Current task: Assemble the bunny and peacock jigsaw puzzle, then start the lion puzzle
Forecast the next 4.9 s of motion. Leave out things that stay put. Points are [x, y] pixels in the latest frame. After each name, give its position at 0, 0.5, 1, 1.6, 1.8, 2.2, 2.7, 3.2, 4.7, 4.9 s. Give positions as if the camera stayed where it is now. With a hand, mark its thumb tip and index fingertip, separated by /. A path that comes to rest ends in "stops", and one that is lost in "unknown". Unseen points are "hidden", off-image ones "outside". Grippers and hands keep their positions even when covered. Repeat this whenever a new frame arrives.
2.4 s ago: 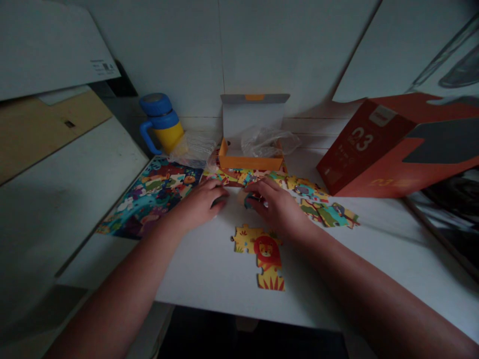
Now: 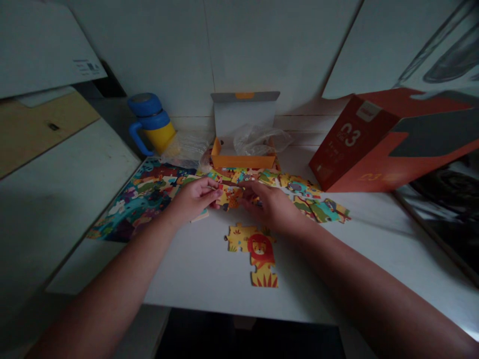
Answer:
blue and yellow elephant puzzle piece: [249, 198] [239, 188] [230, 211] [232, 212] [232, 212] [230, 211] [233, 212] [234, 207] stops
orange animal puzzle piece: [228, 196] [221, 187] [157, 186] [152, 194] [150, 196] [147, 202] stops
lion cub face puzzle piece: hidden hidden hidden hidden hidden hidden [286, 190] [290, 225] [291, 261] [288, 262]
left hand: [225, 193]/[218, 192] [219, 186]/[211, 184] [150, 181]/[147, 183] [162, 180]/[155, 182] [207, 189]/[206, 189] [231, 219]/[232, 210] [235, 219]/[239, 213] [233, 211]/[240, 209] [230, 210]/[230, 208] [236, 215]/[238, 216]
right hand: [243, 201]/[237, 187] [243, 197]/[243, 193] [240, 207]/[234, 201] [255, 202]/[257, 188] [257, 202]/[261, 187] [263, 204]/[264, 184] [287, 182]/[283, 180] [278, 218]/[278, 215] [301, 273]/[297, 242] [302, 273]/[292, 247]

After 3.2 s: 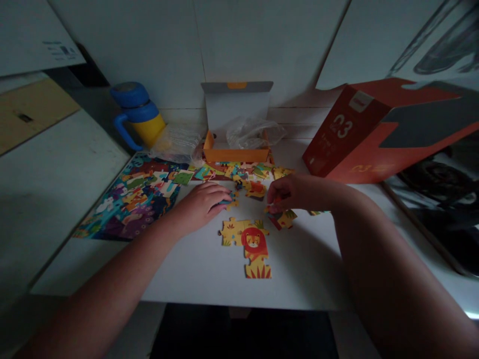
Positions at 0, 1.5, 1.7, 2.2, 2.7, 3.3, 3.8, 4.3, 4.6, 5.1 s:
lion cub face puzzle piece: [282, 217] [277, 252] [275, 253] [261, 249] [272, 239] [272, 237] [272, 237] [269, 234] stops
lion body corner puzzle piece: [255, 188] [255, 188] [255, 188] [255, 188] [255, 188] [255, 188] [255, 188] [256, 189] [258, 193] [271, 198]
left hand: [227, 206]/[233, 204] [223, 205]/[224, 203] [230, 210]/[231, 211] [229, 210]/[230, 211] [228, 211]/[228, 212] [230, 214]/[228, 217] stops
right hand: [271, 211]/[272, 208] [293, 264]/[290, 234] [294, 264]/[285, 239] [280, 249]/[279, 240] [272, 227]/[270, 226] [272, 224]/[272, 221] [272, 225]/[275, 223] [259, 198]/[265, 184] [259, 203]/[266, 190] [271, 195]/[272, 188]

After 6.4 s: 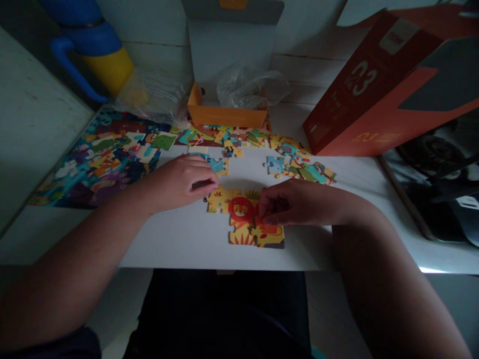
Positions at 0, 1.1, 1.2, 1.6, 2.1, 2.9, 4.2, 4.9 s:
teal and green vehicle puzzle piece: [318, 173] [318, 173] [318, 173] [318, 173] [318, 173] [308, 169] hidden [307, 170]
left hand: [217, 185]/[215, 189] [217, 185]/[214, 189] [217, 184]/[214, 189] [217, 185]/[213, 189] [217, 187]/[215, 190] [194, 153]/[199, 149] [130, 149]/[108, 147] [183, 153]/[180, 157]
right hand: [267, 225]/[266, 223] [263, 211]/[266, 216] [262, 211]/[267, 218] [268, 198]/[278, 208] [318, 154]/[314, 155] [300, 181]/[312, 171] [285, 167]/[291, 173] [303, 169]/[310, 162]

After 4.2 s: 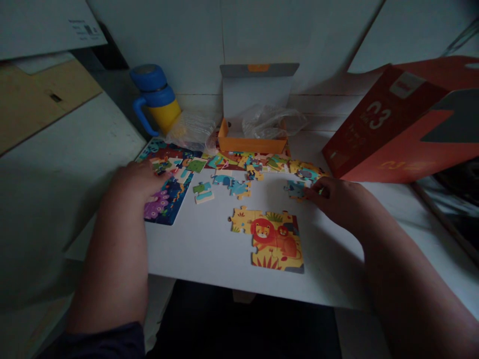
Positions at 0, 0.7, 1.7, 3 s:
teal and green vehicle puzzle piece: hidden [327, 196] hidden [302, 201]
left hand: [172, 171]/[155, 168] [214, 175]/[211, 178] [217, 181]/[214, 185] [216, 183]/[214, 185]
right hand: [307, 190]/[313, 196] [325, 193]/[333, 187] [302, 179]/[307, 172] [309, 185]/[330, 179]

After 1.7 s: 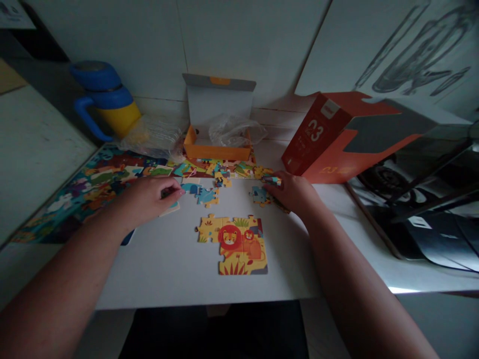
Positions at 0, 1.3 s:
right hand: [266, 184]/[270, 178] [272, 189]/[289, 183]

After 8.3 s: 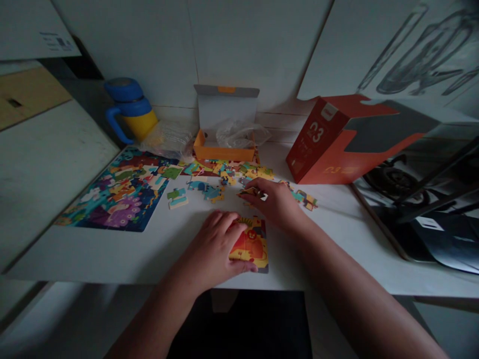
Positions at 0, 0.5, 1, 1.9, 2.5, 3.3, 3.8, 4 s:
yellow and brown edge puzzle piece: [255, 194] [268, 190] [257, 205] [254, 205] stops
left hand: [256, 271]/[247, 230] [251, 263]/[246, 229] [250, 261]/[246, 230] [250, 259]/[246, 229] [250, 259]/[247, 229] [249, 255]/[246, 229] stops
right hand: [244, 195]/[245, 191] [266, 191]/[263, 188] [252, 208]/[247, 203] [247, 213]/[241, 199] [280, 173]/[277, 178] [292, 169]/[289, 176] [292, 177]/[289, 181] [306, 178]/[304, 181]

